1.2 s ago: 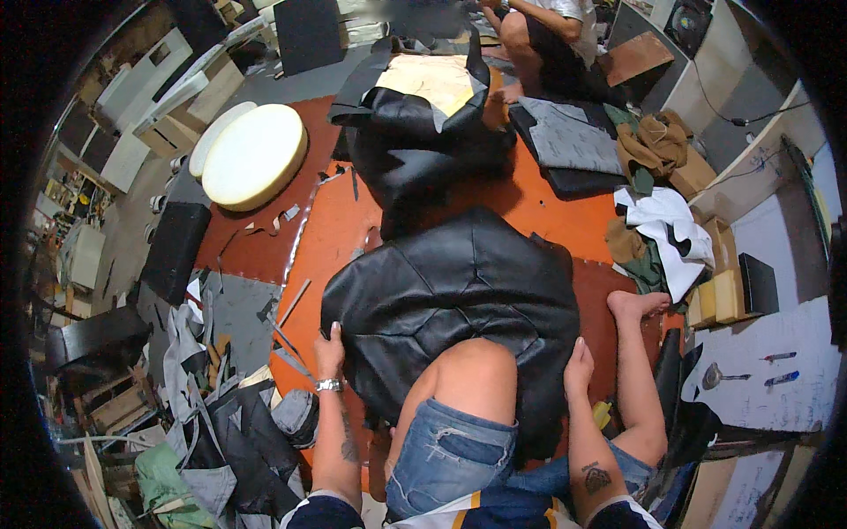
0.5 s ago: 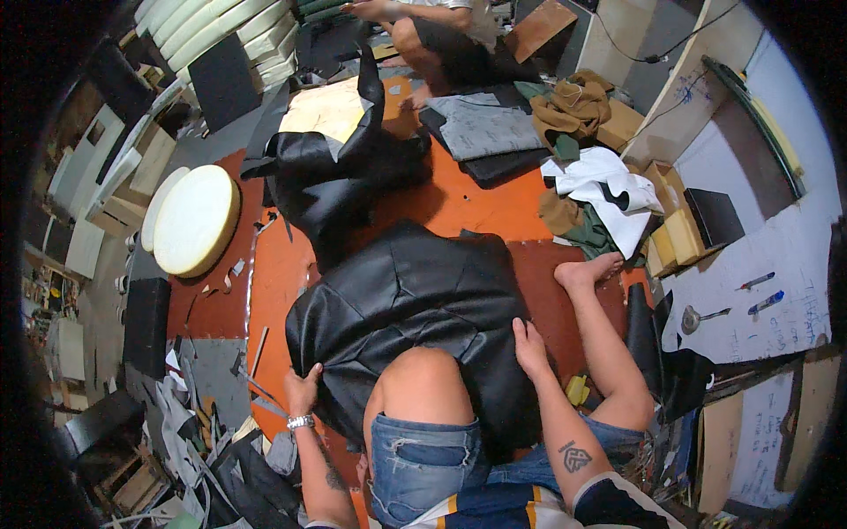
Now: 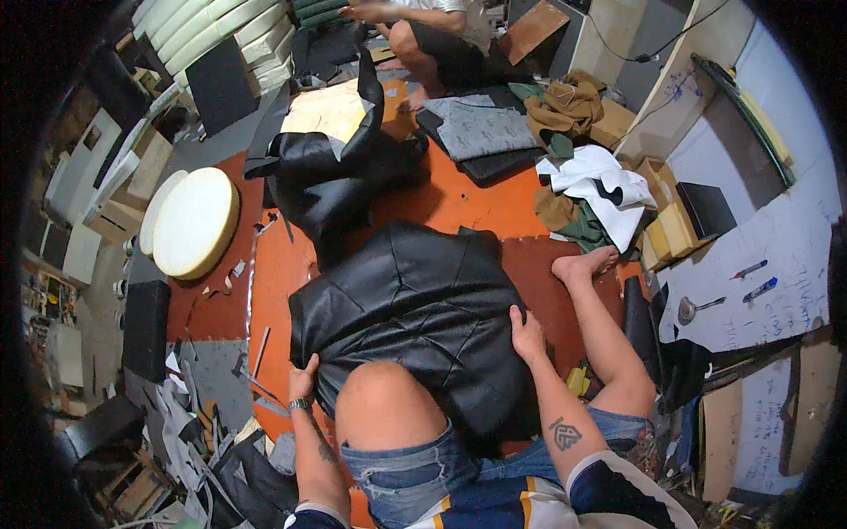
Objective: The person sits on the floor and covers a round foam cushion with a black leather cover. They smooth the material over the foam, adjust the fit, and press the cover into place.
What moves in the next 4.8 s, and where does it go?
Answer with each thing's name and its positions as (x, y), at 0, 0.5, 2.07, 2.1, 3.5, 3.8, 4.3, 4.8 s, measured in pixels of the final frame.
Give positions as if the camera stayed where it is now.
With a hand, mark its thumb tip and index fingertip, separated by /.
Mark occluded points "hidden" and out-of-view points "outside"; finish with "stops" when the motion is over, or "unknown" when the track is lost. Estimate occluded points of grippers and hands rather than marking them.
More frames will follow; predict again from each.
black leather cover on round foam cushion: (413, 324) (414, 327) (434, 328) (435, 330) (451, 327) (453, 325) (453, 330) (450, 334)
left hand: (316, 355)/(300, 353) (316, 355)/(309, 354) (384, 316)/(371, 280) (404, 313)/(392, 275) (463, 283)/(449, 271) (461, 280)/(460, 270) (464, 277)/(450, 270) (472, 276)/(448, 272)
right hand: (512, 305)/(523, 310) (533, 307)/(533, 312) (506, 320)/(504, 323) (507, 319)/(505, 323) (513, 324)/(518, 325) (517, 318)/(523, 325) (523, 318)/(526, 317) (508, 317)/(512, 334)

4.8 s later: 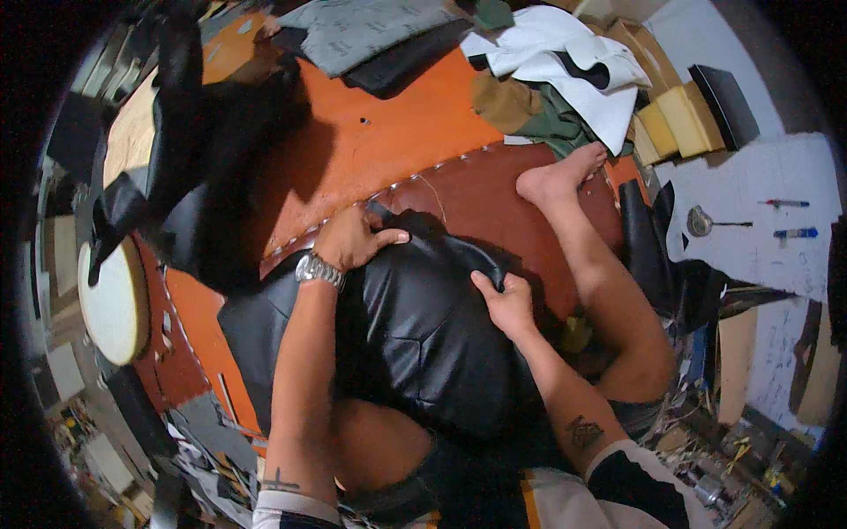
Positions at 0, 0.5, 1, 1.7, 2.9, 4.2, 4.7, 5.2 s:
black leather cover on round foam cushion: (404, 324) (390, 323) (391, 307) (371, 304) (366, 328) (298, 437) (263, 431) (293, 351)
yellow pneumatic staple gun: (576, 331) (576, 331) (576, 331) (576, 331) hidden (369, 388) (376, 395) (729, 265)
left hand: (406, 240)/(373, 239) (395, 229)/(358, 231) (364, 188)/(344, 179) (477, 329)/(464, 288) (445, 299)/(415, 293) (368, 470)/(291, 419) (378, 458)/(301, 406) (449, 314)/(423, 293)
right hand: (473, 273)/(484, 290) (451, 271)/(470, 290) (452, 270)/(468, 289) (444, 273)/(455, 285) (577, 325)/(582, 316) (381, 410)/(384, 361) (393, 398)/(395, 363) (707, 246)/(714, 217)

